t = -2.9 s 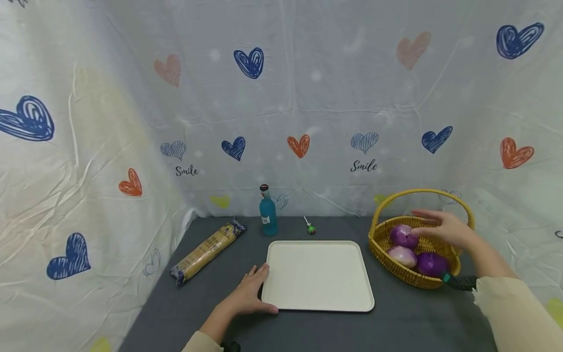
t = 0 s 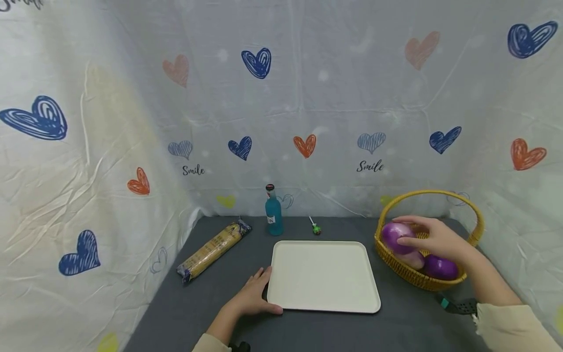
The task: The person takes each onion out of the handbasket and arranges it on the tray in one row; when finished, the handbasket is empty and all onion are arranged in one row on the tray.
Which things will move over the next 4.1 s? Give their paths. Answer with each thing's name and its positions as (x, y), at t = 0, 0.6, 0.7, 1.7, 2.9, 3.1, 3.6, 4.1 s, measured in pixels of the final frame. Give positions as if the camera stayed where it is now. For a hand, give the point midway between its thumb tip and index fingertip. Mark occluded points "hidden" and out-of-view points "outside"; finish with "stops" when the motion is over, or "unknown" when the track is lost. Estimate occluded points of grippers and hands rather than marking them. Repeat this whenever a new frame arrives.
medium purple onion: (398, 238) (372, 239) (364, 240) (314, 247) (289, 260) stops
right hand: (396, 232) (368, 234) (360, 236) (308, 242) (283, 256) (283, 256) (285, 257) (296, 246)

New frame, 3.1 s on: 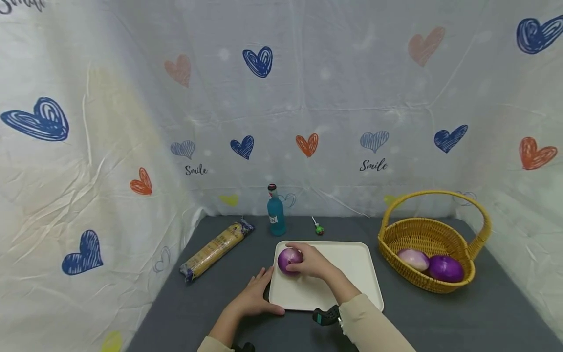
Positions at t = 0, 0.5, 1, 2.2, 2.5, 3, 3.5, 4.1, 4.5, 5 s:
pale pink-white onion: (413, 260) (413, 260) (413, 260) (413, 260) (413, 260) (413, 260) (413, 259) (410, 248) (411, 244) (395, 242)
right hand: (284, 257) (286, 257) (297, 246) (364, 237) (386, 237) (403, 244) (406, 254) (404, 243) (405, 238) (392, 236)

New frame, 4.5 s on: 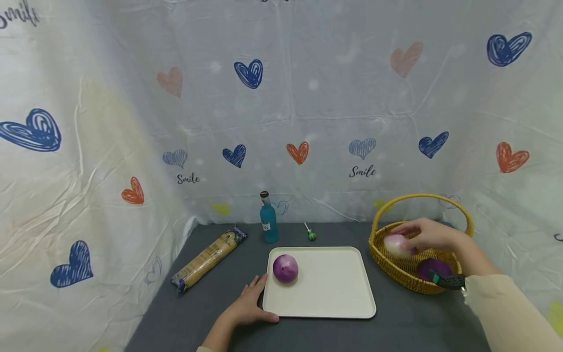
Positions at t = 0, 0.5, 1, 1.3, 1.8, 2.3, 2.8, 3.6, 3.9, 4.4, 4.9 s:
pale pink-white onion: (399, 245) (384, 244) (359, 245) (348, 247) (333, 252) (322, 259) (316, 267) stops
right hand: (395, 241) (382, 239) (358, 242) (346, 244) (331, 249) (319, 256) (312, 263) (313, 265) (317, 259) (335, 249) (356, 247)

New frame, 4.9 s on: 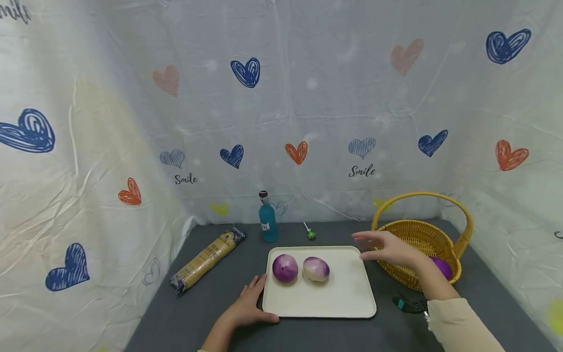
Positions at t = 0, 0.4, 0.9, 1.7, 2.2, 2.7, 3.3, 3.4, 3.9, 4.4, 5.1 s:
dark violet onion: (438, 269) (438, 269) (438, 269) (438, 269) (434, 271) (428, 265) (414, 256) (409, 255) (386, 253) (363, 257) (350, 265)
right hand: (355, 247) (370, 244) (396, 241) (421, 253) (421, 264) (418, 258) (404, 250) (401, 249) (380, 246) (358, 252) (344, 261)

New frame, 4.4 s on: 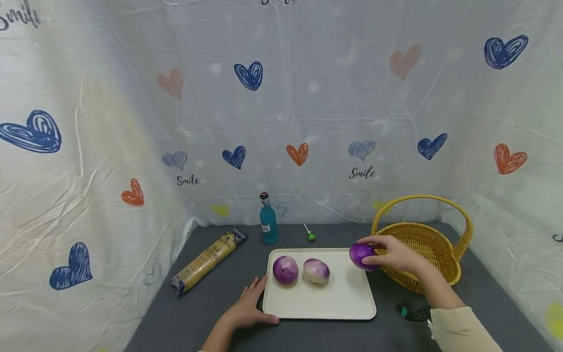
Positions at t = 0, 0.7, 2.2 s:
dark violet onion: (364, 256) (351, 265) (345, 273)
right hand: (359, 253) (345, 262) (341, 268)

